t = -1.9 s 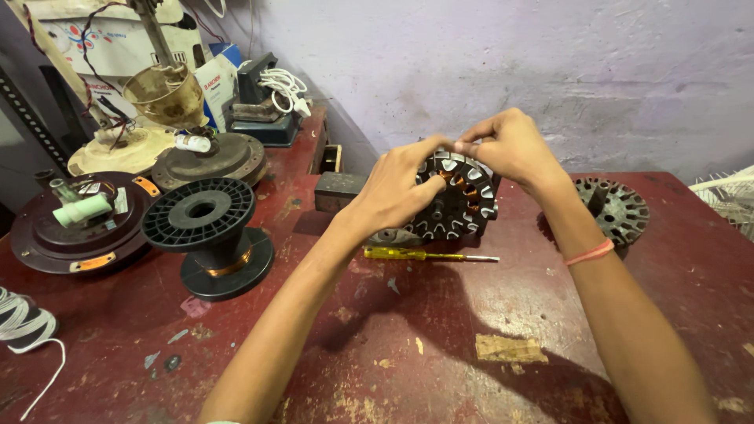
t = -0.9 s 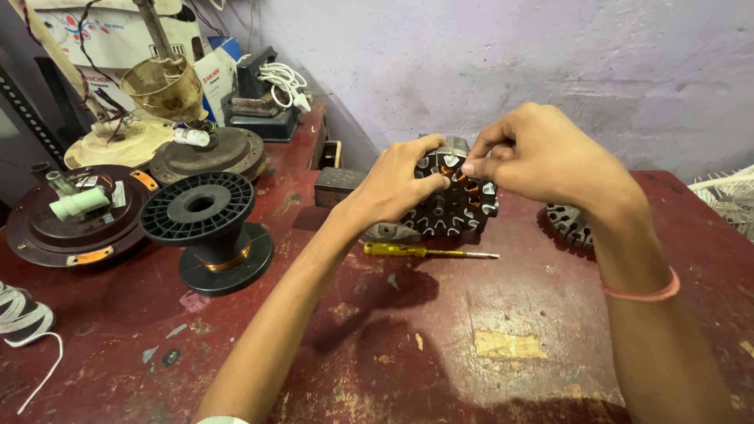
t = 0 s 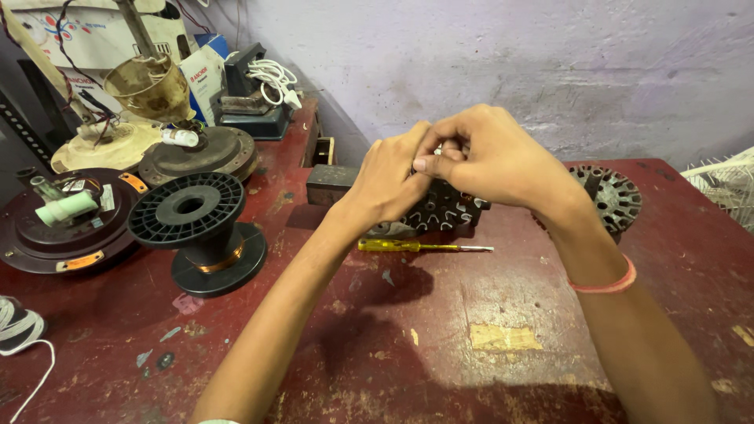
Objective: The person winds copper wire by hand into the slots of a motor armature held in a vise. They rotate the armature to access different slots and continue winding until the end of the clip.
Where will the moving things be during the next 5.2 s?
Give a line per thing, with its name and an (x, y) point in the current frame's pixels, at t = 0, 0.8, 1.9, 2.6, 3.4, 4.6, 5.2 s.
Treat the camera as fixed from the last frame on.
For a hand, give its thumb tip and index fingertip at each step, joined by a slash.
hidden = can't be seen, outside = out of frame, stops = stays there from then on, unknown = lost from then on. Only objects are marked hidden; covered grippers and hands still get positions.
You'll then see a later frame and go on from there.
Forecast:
bare grey slotted stator core with shaft: (606, 199) (606, 199) (606, 199) (606, 199) (606, 199) (563, 203) (566, 226)
flat metal file: hidden hidden hidden hidden (505, 241) (585, 186) (598, 190)
left hand: (430, 156)/(426, 143) (430, 158)/(441, 133) (425, 159)/(425, 150) (422, 161)/(416, 152) (433, 148)/(422, 150) (438, 172)/(432, 150) (432, 179)/(431, 147)
right hand: (426, 164)/(429, 163) (429, 140)/(431, 139) (461, 184)/(471, 155) (564, 338)/(553, 297) (510, 242)/(496, 229) (569, 194)/(601, 180) (571, 206)/(589, 193)

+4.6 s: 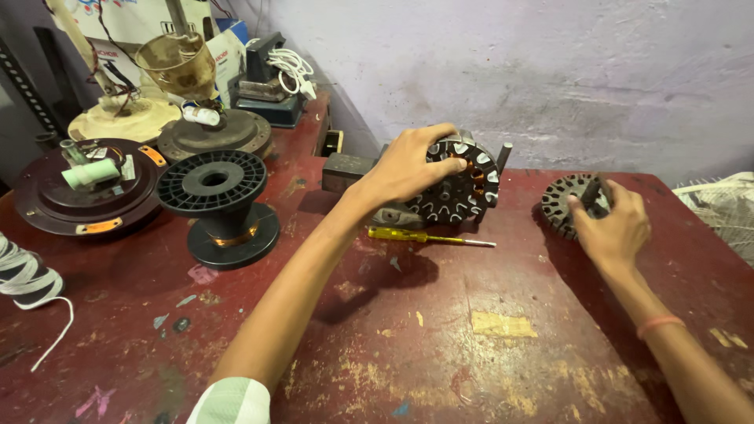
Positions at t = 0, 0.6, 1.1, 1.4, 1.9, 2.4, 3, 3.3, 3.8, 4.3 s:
bare grey slotted stator core with shaft: (574, 203) (575, 224) (512, 277) (449, 292) (463, 302) (507, 305) (500, 311) (500, 307) (481, 283) (487, 287)
flat metal file: (591, 193) (603, 198) (535, 242) (479, 268) (464, 271) (484, 262) (506, 256) (497, 258) (486, 256) (490, 251)
left hand: (459, 165)/(454, 144) (453, 171)/(453, 141) (455, 168)/(452, 139) (456, 167)/(453, 141) (470, 213)/(471, 193) (471, 291)/(457, 229) (461, 280)/(461, 234) (464, 292)/(460, 235) (488, 309)/(413, 230) (477, 320)/(426, 225)
right hand: (575, 200)/(607, 189) (576, 211)/(594, 201) (512, 269)/(516, 250) (457, 284)/(453, 263) (470, 278)/(459, 250) (471, 259)/(472, 234) (511, 260)/(504, 243) (500, 264)/(499, 248) (497, 265)/(496, 248) (503, 260)/(502, 246)

